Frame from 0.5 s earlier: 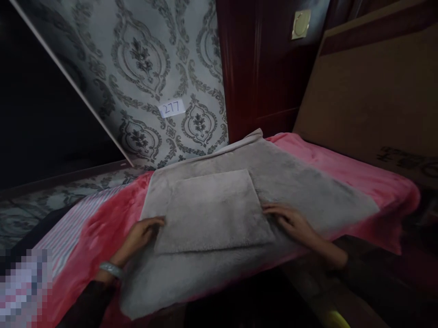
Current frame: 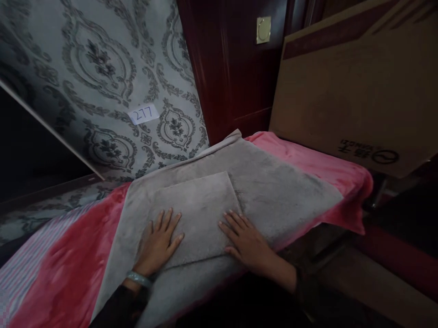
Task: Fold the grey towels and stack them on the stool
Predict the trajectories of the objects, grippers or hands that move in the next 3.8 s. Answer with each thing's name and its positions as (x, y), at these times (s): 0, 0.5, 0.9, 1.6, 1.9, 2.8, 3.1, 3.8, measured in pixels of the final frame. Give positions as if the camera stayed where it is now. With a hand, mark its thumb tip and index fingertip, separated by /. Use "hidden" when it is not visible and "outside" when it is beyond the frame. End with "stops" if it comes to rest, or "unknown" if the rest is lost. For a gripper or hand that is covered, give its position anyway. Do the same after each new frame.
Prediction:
left hand: (181, 235)/(181, 215) (201, 212)/(200, 196) (213, 216)/(210, 200) (181, 217)/(176, 203) (181, 217)/(176, 203) (185, 248)/(185, 229) (184, 251)/(184, 230) (170, 185)/(168, 182)
right hand: (224, 250)/(217, 225) (215, 206)/(211, 191) (214, 214)/(209, 201) (183, 227)/(181, 209) (209, 211)/(209, 195) (218, 240)/(214, 217) (237, 235)/(232, 215) (191, 209)/(186, 206)

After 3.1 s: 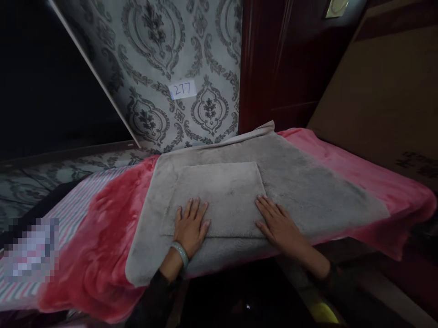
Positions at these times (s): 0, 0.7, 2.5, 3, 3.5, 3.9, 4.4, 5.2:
left hand: (205, 222)/(206, 205) (199, 161)/(196, 158) unknown
right hand: (258, 221)/(254, 202) (217, 186)/(212, 184) (180, 255)/(161, 262) (169, 253)/(155, 254) (189, 216)/(182, 212) (187, 216)/(180, 215) (183, 217)/(176, 213) (238, 155)/(237, 155)

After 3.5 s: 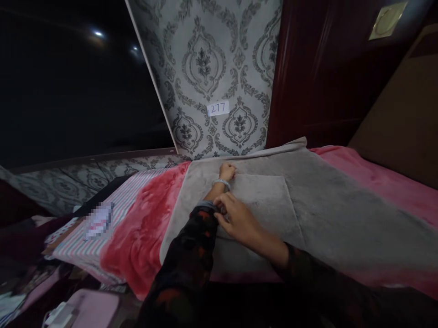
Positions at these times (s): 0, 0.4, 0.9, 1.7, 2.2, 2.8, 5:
left hand: (238, 164)/(236, 168) (232, 163)/(231, 168) (232, 164)/(231, 166) (295, 187)/(284, 190) (334, 213)/(334, 218) (335, 243)/(346, 242) (350, 222)/(346, 214)
right hand: (219, 212)/(214, 208) (217, 212)/(211, 210) (214, 212)/(209, 208) (266, 166)/(265, 166) (272, 166)/(273, 167) (265, 138)/(265, 133) (260, 183)/(263, 181)

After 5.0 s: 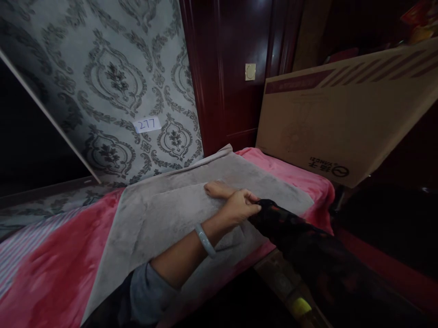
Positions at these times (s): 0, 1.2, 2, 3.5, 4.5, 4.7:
left hand: (259, 208)/(256, 203) (269, 255)/(270, 246) (154, 223)/(151, 213) (142, 232)/(136, 235) (145, 226)/(141, 236) (145, 220)/(141, 230)
right hand: (203, 195)/(206, 192) (216, 164)/(212, 165) (219, 199)/(219, 186) (221, 203)/(219, 199) (214, 197)/(211, 199) (212, 197)/(209, 197)

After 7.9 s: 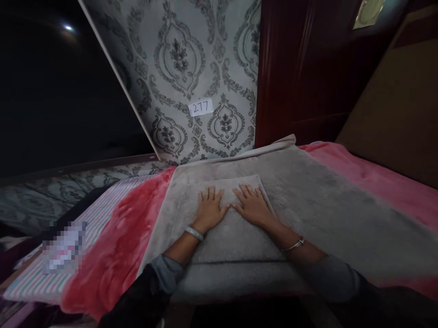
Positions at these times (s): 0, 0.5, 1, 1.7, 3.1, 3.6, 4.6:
left hand: (227, 205)/(221, 190) (198, 210)/(195, 197) (207, 201)/(204, 191) (205, 204)/(205, 193) (200, 234)/(195, 215) unknown
right hand: (233, 204)/(234, 190) (245, 208)/(245, 194) (211, 197)/(211, 187) (242, 200)/(243, 188) (190, 209)/(189, 197) (217, 188)/(220, 180) (199, 220)/(194, 206)

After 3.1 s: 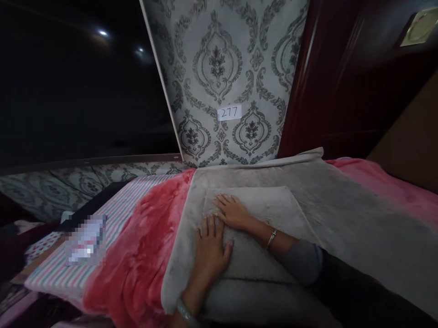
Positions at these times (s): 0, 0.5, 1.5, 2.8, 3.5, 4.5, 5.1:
small folded grey towel: (252, 230) (252, 230) (252, 230) (252, 230) (251, 228) (251, 164) (253, 232)
right hand: (215, 213)/(213, 201) (243, 194)/(243, 186) (227, 227)/(220, 211) (301, 281)/(292, 248) (299, 209)/(297, 201) (300, 162)/(301, 155) (326, 237)/(310, 233)

